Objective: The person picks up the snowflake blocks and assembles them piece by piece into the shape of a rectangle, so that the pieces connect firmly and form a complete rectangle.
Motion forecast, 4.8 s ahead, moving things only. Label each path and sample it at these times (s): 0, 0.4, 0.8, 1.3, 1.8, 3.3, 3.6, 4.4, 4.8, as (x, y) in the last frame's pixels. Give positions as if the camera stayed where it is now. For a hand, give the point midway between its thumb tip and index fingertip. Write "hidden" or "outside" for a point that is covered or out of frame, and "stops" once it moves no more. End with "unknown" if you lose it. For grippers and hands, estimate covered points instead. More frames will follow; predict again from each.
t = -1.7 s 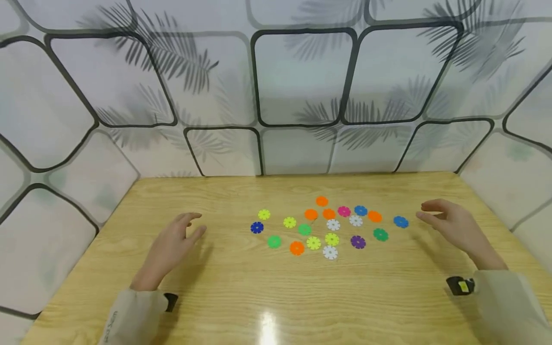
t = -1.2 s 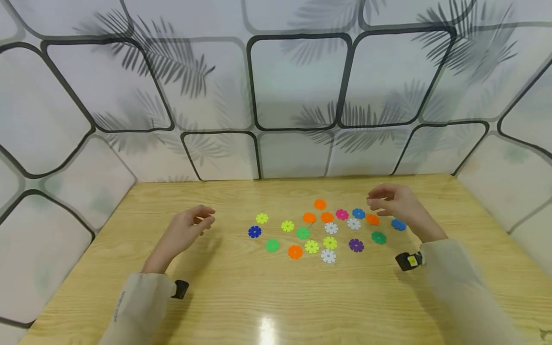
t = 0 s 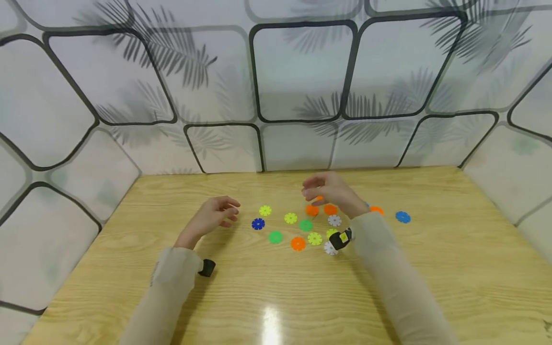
dark blue snowflake block: (258, 223) (258, 223) (258, 223) (258, 223) (258, 223) (252, 221) (256, 222) (262, 218) (267, 217)
left hand: (238, 208) (241, 209) (245, 210) (252, 213) (257, 218) (252, 218) (255, 217) (263, 213) (269, 214)
right hand: (303, 191) (300, 192) (299, 194) (294, 198) (295, 204) (291, 214) (291, 216) (291, 210) (293, 208)

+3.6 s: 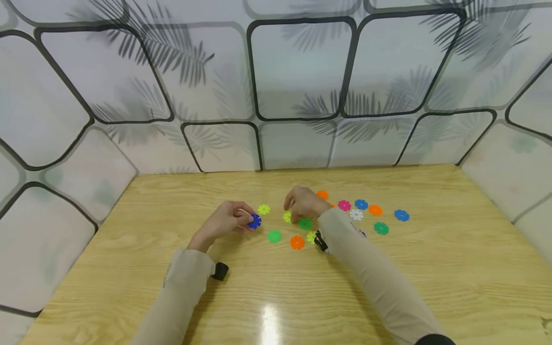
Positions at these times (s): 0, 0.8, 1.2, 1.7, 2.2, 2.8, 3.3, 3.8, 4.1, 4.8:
dark blue snowflake block: (254, 221) (261, 217) (266, 216) (270, 215) (271, 215) (269, 213) (270, 215) (270, 211) (270, 212) hidden
yellow snowflake block: (288, 217) (290, 207) (292, 208) (287, 214) (284, 214) (278, 210) (278, 211) (277, 206) (278, 206) (268, 206)
left hand: (254, 216) (262, 213) (267, 213) (271, 213) (271, 212) (270, 209) (271, 211) (271, 205) (271, 207) (265, 207)
right hand: (289, 215) (290, 209) (291, 207) (289, 214) (285, 214) (279, 213) (278, 214) (278, 209) (281, 206) (295, 207)

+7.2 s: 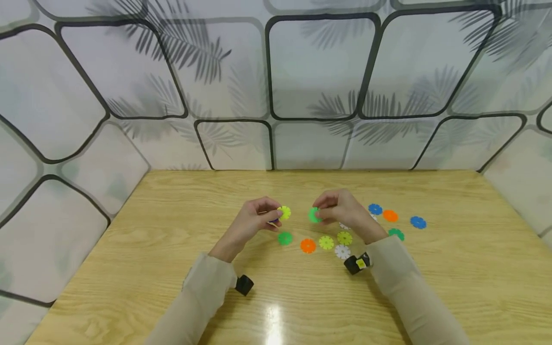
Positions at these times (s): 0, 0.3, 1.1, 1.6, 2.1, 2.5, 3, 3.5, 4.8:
light green snowflake block: (315, 215) (310, 212) (302, 216) (301, 217) (302, 218) (300, 220) (291, 210) stops
left hand: (283, 212) (286, 213) (288, 217) (290, 219) (292, 221) (291, 222) (283, 214) stops
right hand: (314, 213) (309, 208) (301, 211) (301, 213) (302, 214) (300, 215) (309, 206) (321, 200) (321, 213)

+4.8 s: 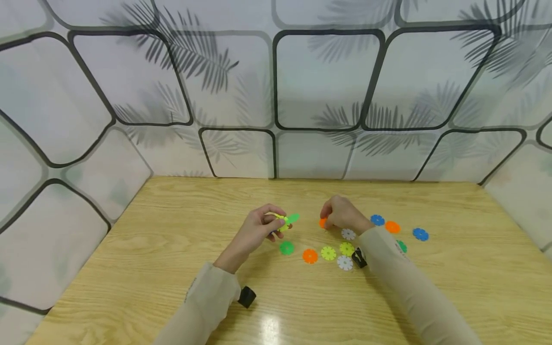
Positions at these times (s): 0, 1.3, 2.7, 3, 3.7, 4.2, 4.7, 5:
orange snowflake block: (324, 222) (313, 219) (306, 221) (305, 225) (301, 220) (297, 217) stops
left hand: (285, 219) (289, 224) (294, 226) (293, 228) (295, 228) (291, 220) stops
right hand: (323, 222) (313, 217) (306, 222) (306, 224) (301, 221) (318, 204) (333, 201) (335, 201)

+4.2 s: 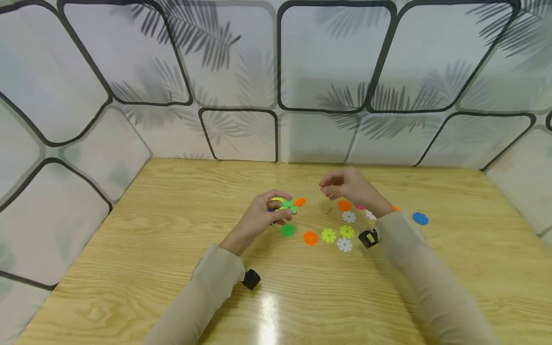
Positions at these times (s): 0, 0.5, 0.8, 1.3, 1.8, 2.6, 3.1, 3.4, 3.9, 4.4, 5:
orange snowflake block: hidden (338, 192) (338, 192) (338, 192) (338, 191) (328, 191) (315, 199) (311, 200) (307, 200) (304, 201) (298, 199)
right hand: (320, 189) (335, 187) (337, 186) (337, 188) (338, 191) (326, 187) (313, 196) (310, 196) (306, 196) (304, 198) (299, 195)

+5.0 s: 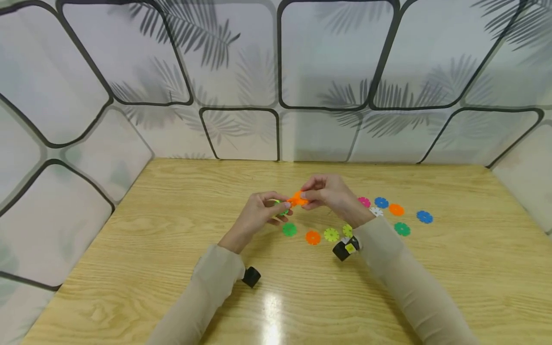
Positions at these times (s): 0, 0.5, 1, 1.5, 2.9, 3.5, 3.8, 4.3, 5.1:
dark blue snowflake block: hidden (256, 222) (243, 214) (243, 214) (252, 221) (252, 227) stops
yellow snowflake block: hidden (266, 214) (251, 204) (252, 204) (262, 214) (261, 220) stops
light green snowflake block: (283, 210) (275, 209) (261, 198) (262, 197) (270, 209) (270, 215) stops
orange snowflake block: (292, 202) (284, 201) (269, 189) (268, 189) (277, 197) (280, 202) stops
orange snowflake block: (300, 198) (293, 196) (276, 182) (275, 182) (285, 192) (288, 198) stops
yellow snowflake block: hidden hidden (279, 201) (278, 201) (297, 188) (299, 190) (299, 193) (301, 197) (297, 194)
left hand: (291, 203) (281, 198) (266, 186) (264, 184) (278, 195) (283, 203) stops
right hand: (301, 194) (294, 188) (286, 192) (280, 196) (298, 186) (301, 187) (300, 192) stops

